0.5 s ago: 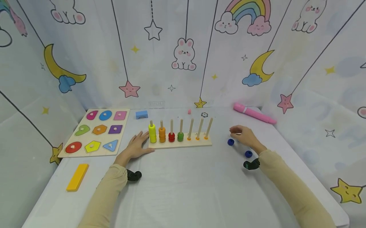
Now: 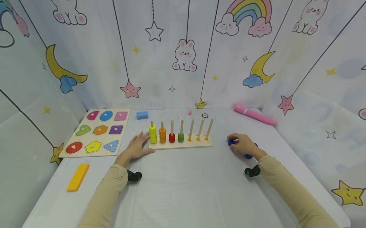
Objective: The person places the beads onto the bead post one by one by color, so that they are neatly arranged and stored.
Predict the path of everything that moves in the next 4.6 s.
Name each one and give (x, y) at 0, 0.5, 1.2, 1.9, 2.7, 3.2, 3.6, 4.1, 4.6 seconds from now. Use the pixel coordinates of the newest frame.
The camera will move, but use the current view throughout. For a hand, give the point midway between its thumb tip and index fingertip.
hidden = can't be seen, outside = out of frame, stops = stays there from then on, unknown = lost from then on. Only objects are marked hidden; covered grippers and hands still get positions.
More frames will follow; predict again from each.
blue wooden bead: (231, 143) (230, 135) (208, 111) (193, 118) (190, 139) stops
right hand: (230, 143) (230, 135) (208, 112) (192, 119) (202, 110) (224, 114) (235, 126) (241, 139) (242, 140)

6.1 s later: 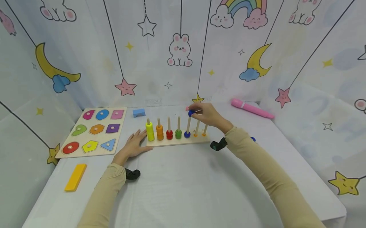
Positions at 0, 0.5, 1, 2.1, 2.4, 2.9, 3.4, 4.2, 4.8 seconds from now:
blue wooden bead: (191, 113) (187, 132) stops
blue wooden bead: (253, 139) (253, 139) (253, 139) hidden hidden (255, 143) (254, 140) (216, 108) (190, 114)
right hand: (191, 112) (190, 113) (191, 112) (241, 134) (251, 137) (256, 142) (254, 139) (216, 107) (189, 114)

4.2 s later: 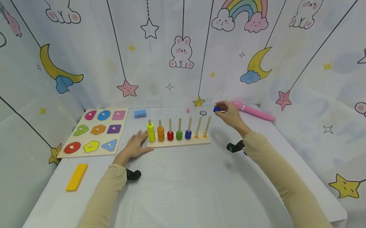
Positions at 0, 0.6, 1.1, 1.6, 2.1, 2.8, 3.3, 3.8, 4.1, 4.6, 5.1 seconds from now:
blue wooden bead: (217, 110) (192, 115) (190, 119) (189, 130) stops
blue wooden bead: (245, 152) (245, 152) (245, 152) (245, 152) (245, 152) (245, 152) (246, 150) (246, 150) (241, 138) (224, 113) (195, 111)
right hand: (217, 109) (190, 115) (189, 116) (196, 112) (224, 117) (244, 145) (246, 149) (245, 149) (240, 136) (223, 111) (194, 110)

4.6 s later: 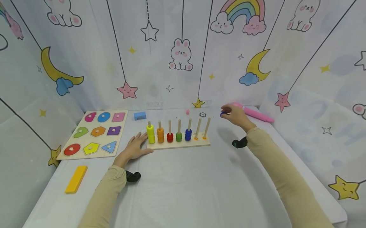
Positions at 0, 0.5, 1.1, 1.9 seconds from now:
blue wooden bead: (223, 115) (194, 112) (189, 121) (189, 128)
right hand: (222, 113) (194, 111) (188, 116) (192, 116)

